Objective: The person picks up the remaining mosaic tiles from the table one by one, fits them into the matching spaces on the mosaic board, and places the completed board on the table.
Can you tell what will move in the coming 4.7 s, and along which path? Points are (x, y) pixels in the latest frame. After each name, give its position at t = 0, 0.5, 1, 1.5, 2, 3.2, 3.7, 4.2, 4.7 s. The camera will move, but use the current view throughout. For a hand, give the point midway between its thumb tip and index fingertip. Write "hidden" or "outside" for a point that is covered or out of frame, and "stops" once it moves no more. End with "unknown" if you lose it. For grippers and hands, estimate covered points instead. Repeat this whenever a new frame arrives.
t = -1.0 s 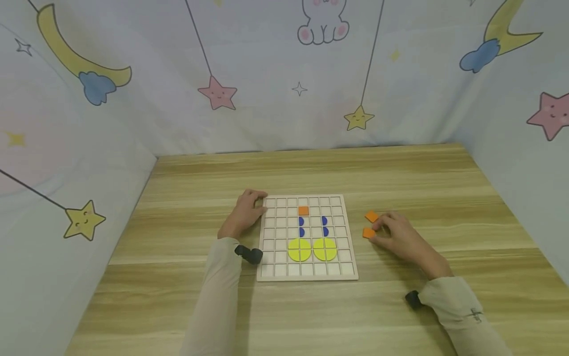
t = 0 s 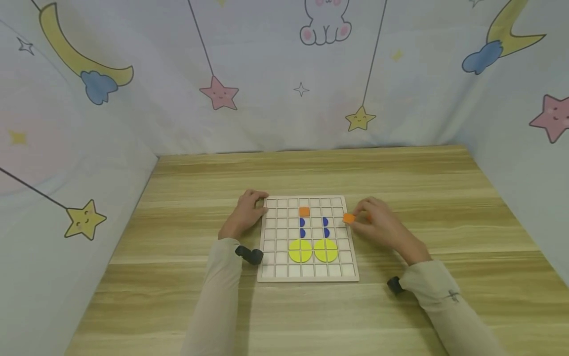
orange square tile: (349, 218) (336, 214) (326, 212) (317, 212) stops
right hand: (346, 219) (333, 215) (323, 213) (313, 212) (313, 210) (331, 207) (352, 206) (365, 211) (369, 219)

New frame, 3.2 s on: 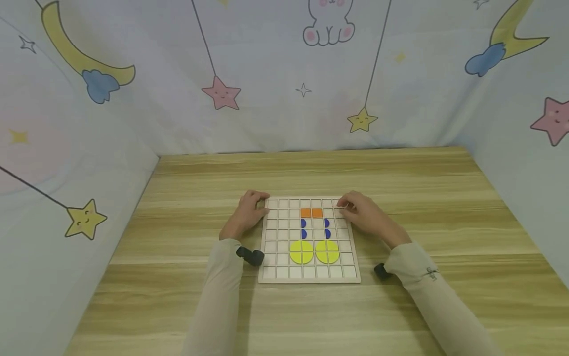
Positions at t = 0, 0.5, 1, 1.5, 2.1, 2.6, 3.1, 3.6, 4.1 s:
orange square tile: (373, 218) (373, 218) (373, 218) (375, 218) (374, 218) (367, 212) (356, 208) (340, 208) (328, 212)
right hand: (333, 208) (354, 207) (367, 212) (371, 220) (372, 221) (365, 214) (353, 209) (337, 210) (326, 211)

